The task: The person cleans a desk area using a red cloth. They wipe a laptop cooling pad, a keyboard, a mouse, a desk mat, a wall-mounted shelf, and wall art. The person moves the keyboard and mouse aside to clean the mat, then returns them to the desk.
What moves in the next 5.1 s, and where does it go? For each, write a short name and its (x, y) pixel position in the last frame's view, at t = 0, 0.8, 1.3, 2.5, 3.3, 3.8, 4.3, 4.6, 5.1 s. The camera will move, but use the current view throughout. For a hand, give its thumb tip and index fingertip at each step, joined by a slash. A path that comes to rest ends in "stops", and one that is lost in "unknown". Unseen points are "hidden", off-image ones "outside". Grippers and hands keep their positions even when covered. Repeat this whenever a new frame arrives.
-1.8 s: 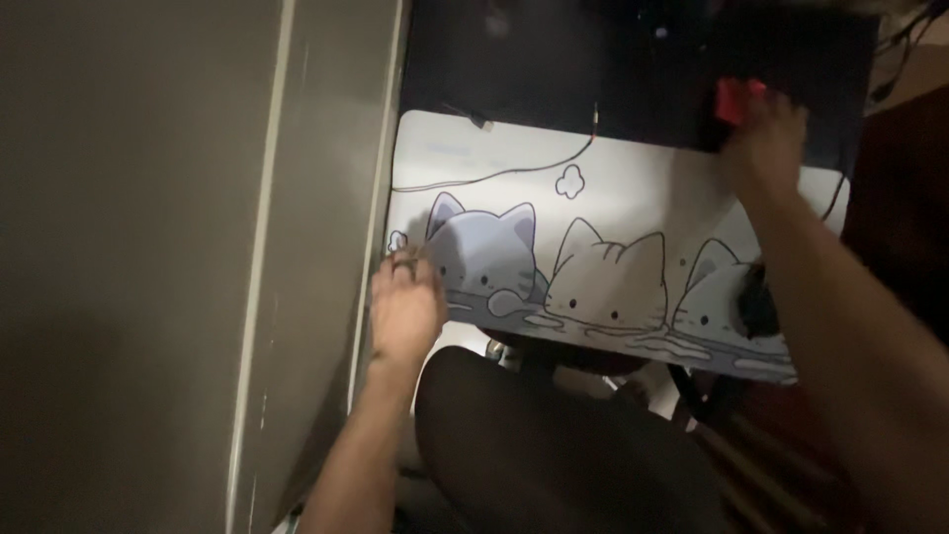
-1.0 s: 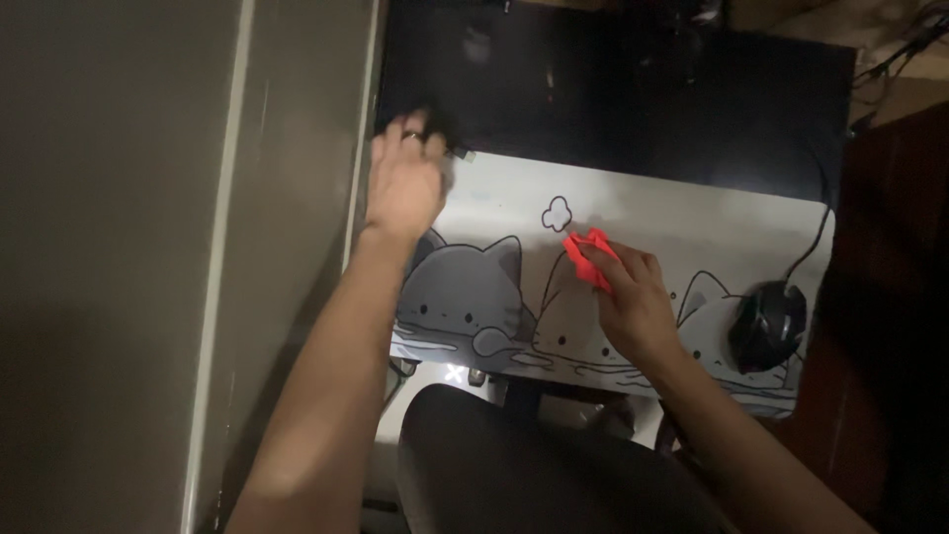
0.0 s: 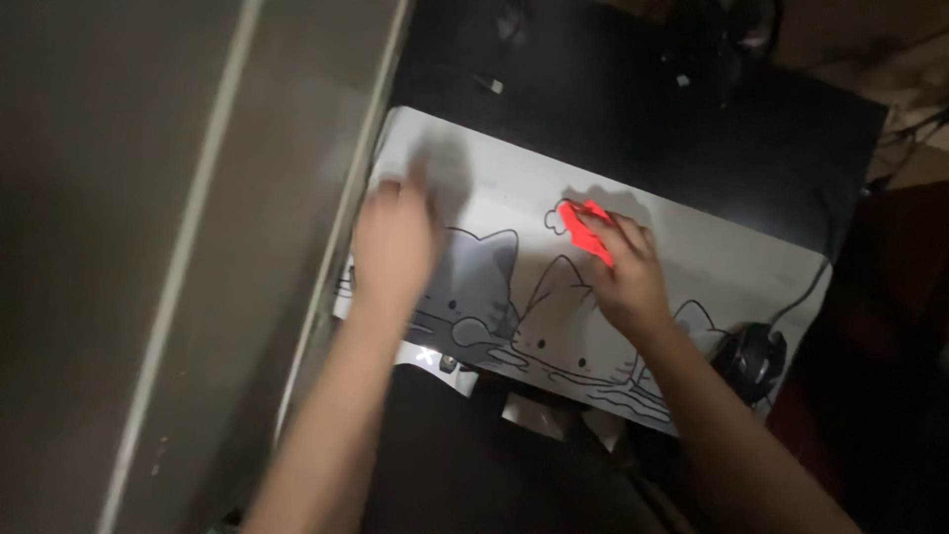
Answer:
red cloth: (586, 230) (559, 262) (496, 306) (756, 322) (812, 158) (529, 213) (775, 281) (816, 297) (640, 256)
black wired mouse: (749, 362) (749, 362) (749, 362) (744, 298) (819, 134) (796, 134) stops
thin black audio cable: hidden (366, 303) (357, 370) hidden hidden hidden hidden hidden hidden
left hand: (427, 207)/(415, 161) (372, 349)/(380, 302) (313, 424)/(263, 418) (643, 322)/(615, 298) (517, 270)/(458, 290) (471, 266)/(469, 211) (494, 285)/(469, 227) (505, 280)/(486, 219) (533, 286)/(515, 224)
right hand: (598, 254)/(585, 211) (574, 285)/(555, 246) (516, 326)/(488, 296) (751, 292)/(791, 317) (844, 102)/(887, 120) (507, 268)/(514, 219) (751, 308)/(789, 287) (784, 311)/(769, 320) (642, 311)/(653, 269)

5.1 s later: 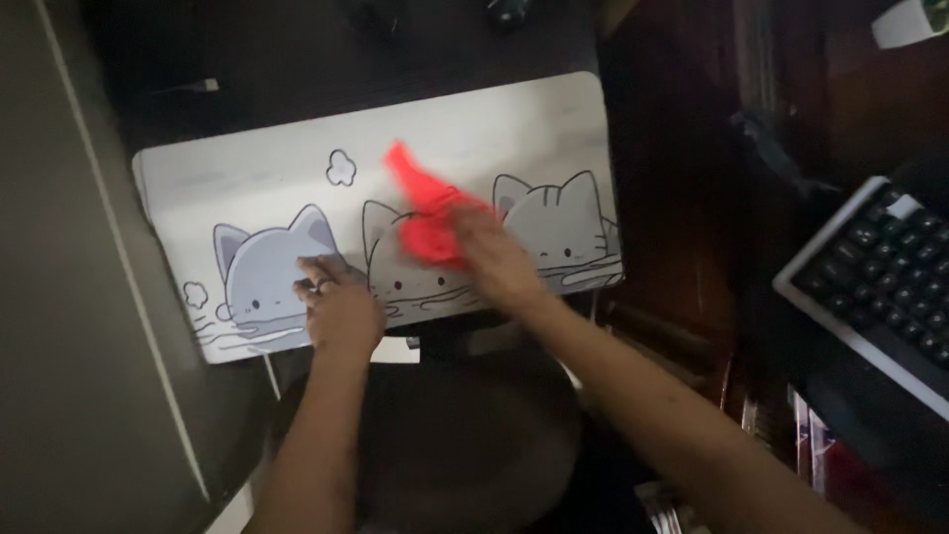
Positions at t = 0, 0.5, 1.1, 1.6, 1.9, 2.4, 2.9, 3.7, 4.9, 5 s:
red cloth: (436, 211) (609, 166) (187, 234) (364, 135) (156, 213) (390, 163) (471, 179) (584, 246) (266, 230) (258, 255)
left hand: (373, 298)/(315, 257) (367, 298)/(318, 254) (264, 359)/(208, 320) (246, 368)/(197, 328) (242, 371)/(194, 332) (261, 364)/(209, 328) (306, 352)/(260, 319) (303, 353)/(248, 325) (247, 435)/(227, 409) (263, 414)/(251, 400)
right hand: (475, 255)/(453, 215) (615, 199)/(624, 163) (202, 287)/(152, 237) (375, 187)/(353, 144) (177, 269)/(130, 227) (411, 201)/(399, 152) (460, 221)/(481, 182) (603, 254)/(608, 232) (299, 252)/(274, 210) (284, 294)/(251, 261)

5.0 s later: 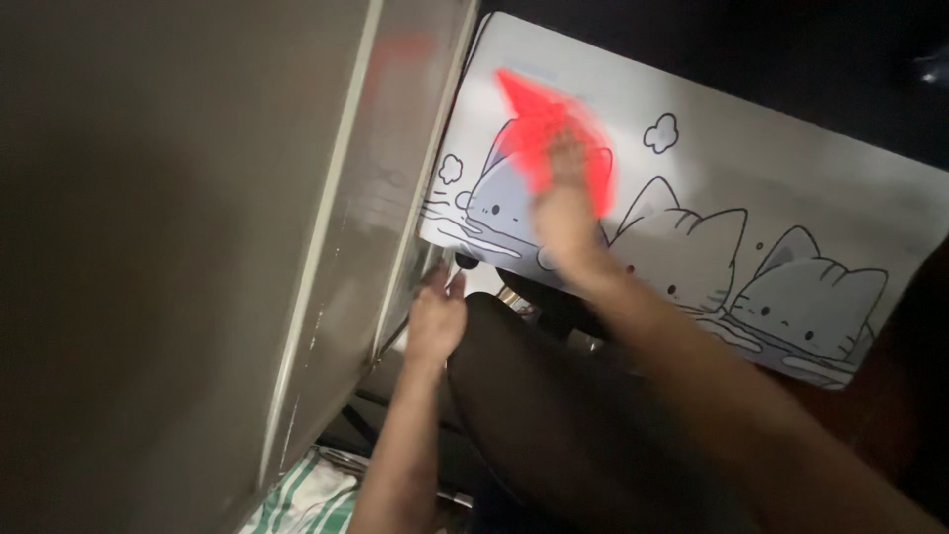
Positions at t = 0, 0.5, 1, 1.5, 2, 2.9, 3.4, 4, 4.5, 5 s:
red cloth: (555, 139) (518, 125) (471, 223) (547, 104) (488, 180) (489, 98) (522, 214) (494, 142) (827, 165) (863, 311)
white desk mat with cartoon cats: (670, 205) (670, 205) (670, 205) (670, 205) (670, 205) (670, 205) (682, 276) (674, 261) (693, 239) (680, 237)
left hand: (456, 279)/(443, 260) (452, 270)/(433, 235) (459, 275)/(447, 225) (488, 264)/(463, 202) (495, 253)/(456, 200) (498, 279)/(462, 200) (484, 271)/(449, 203) (512, 310)/(548, 283) (508, 227)/(514, 215) (619, 177)/(615, 168)
right hand: (545, 188)/(546, 141) (534, 113)/(526, 68) (477, 224)/(436, 196) (529, 129)/(550, 69) (483, 202)/(472, 179) (493, 121)/(477, 88) (544, 245)/(530, 219) (490, 176)/(481, 141) (871, 168)/(862, 131) (906, 287)/(899, 271)

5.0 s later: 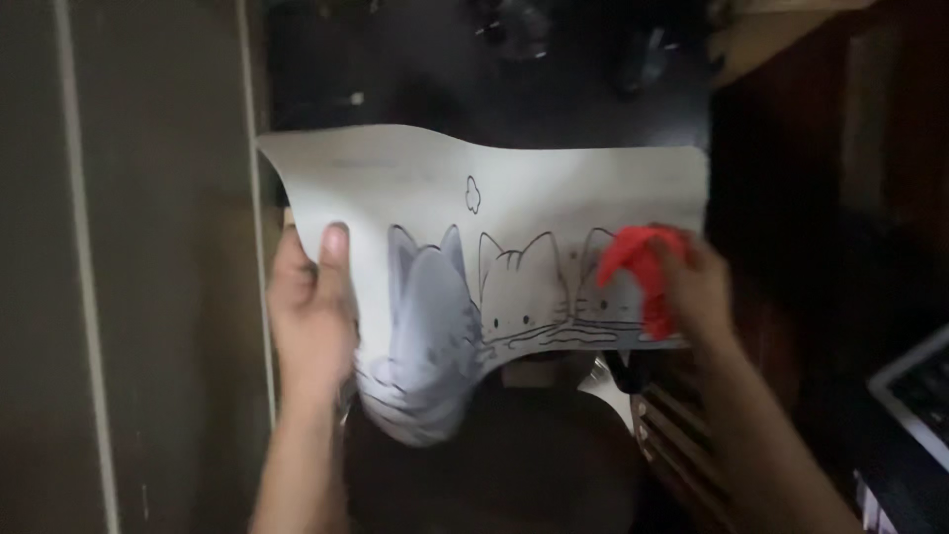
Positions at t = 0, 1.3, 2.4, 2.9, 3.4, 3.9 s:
red cloth: (644, 270) (626, 91) (500, 211) (421, 230) (494, 169) (391, 268)
white desk mat with cartoon cats: (497, 260) (589, 113) hidden hidden hidden (563, 62)
left hand: (342, 231)/(353, 225) (539, 204)/(463, 73) unknown
right hand: (656, 242)/(654, 231) (643, 56)/(638, 12) (513, 208)/(529, 175) (381, 264)/(346, 233) (470, 216)/(494, 174) (405, 256)/(383, 247)

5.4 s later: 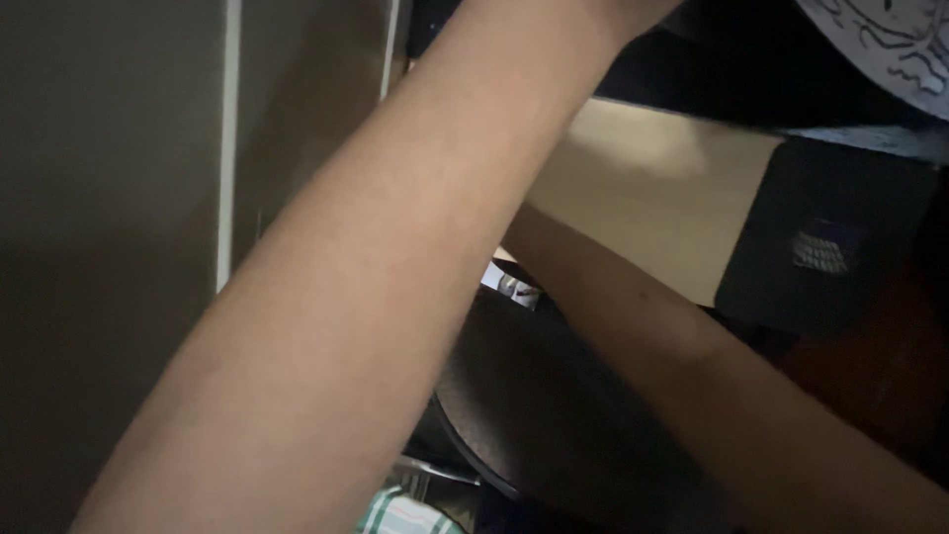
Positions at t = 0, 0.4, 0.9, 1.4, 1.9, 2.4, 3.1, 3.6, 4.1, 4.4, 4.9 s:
red cloth: hidden (519, 210) (579, 218) (636, 225) (781, 307) (744, 380) (737, 291) (756, 289) (584, 217) (670, 229) (814, 193)
white desk mat with cartoon cats: hidden hidden hidden hidden (695, 157) (661, 228) (655, 238) (611, 206) (605, 197) stops
right hand: (403, 208)/(394, 190) (547, 205)/(537, 187) (412, 277)/(407, 259) (643, 237)/(620, 234) (783, 236)/(744, 242) (771, 332)/(755, 336) (758, 257)/(761, 260) (777, 249)/(781, 263) (562, 234)/(564, 205) (647, 253)/(651, 219) (791, 216)/(812, 203)

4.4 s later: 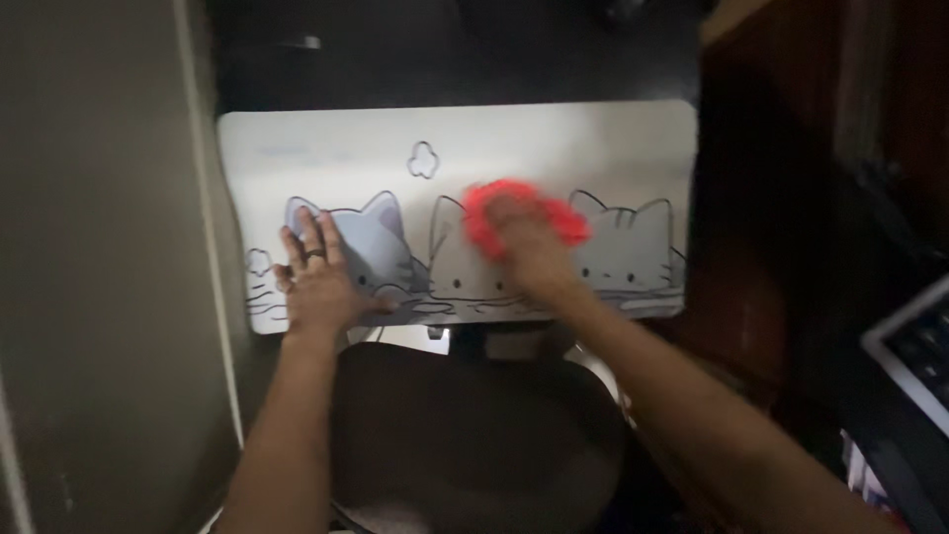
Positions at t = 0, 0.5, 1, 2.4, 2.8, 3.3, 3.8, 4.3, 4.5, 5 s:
red cloth: (519, 218) (632, 148) (536, 112) (707, 56) (702, 83) (748, 151) (739, 190) (712, 209) (708, 219) (767, 114)
left hand: (399, 309)/(321, 211) (449, 282)/(375, 205) (465, 269)/(389, 197) (466, 254)/(397, 176) (470, 252)/(399, 182) (792, 18)/outside (715, 10)/(705, 3) outside outside outside
right hand: (506, 251)/(498, 214) (617, 180)/(634, 157) (527, 148)/(533, 103) (712, 66)/(716, 49) (673, 130)/(702, 80) (731, 200)/(763, 152) (736, 225)/(755, 181) (718, 237)/(731, 203) (721, 231)/(721, 213) (750, 103)/(806, 98)

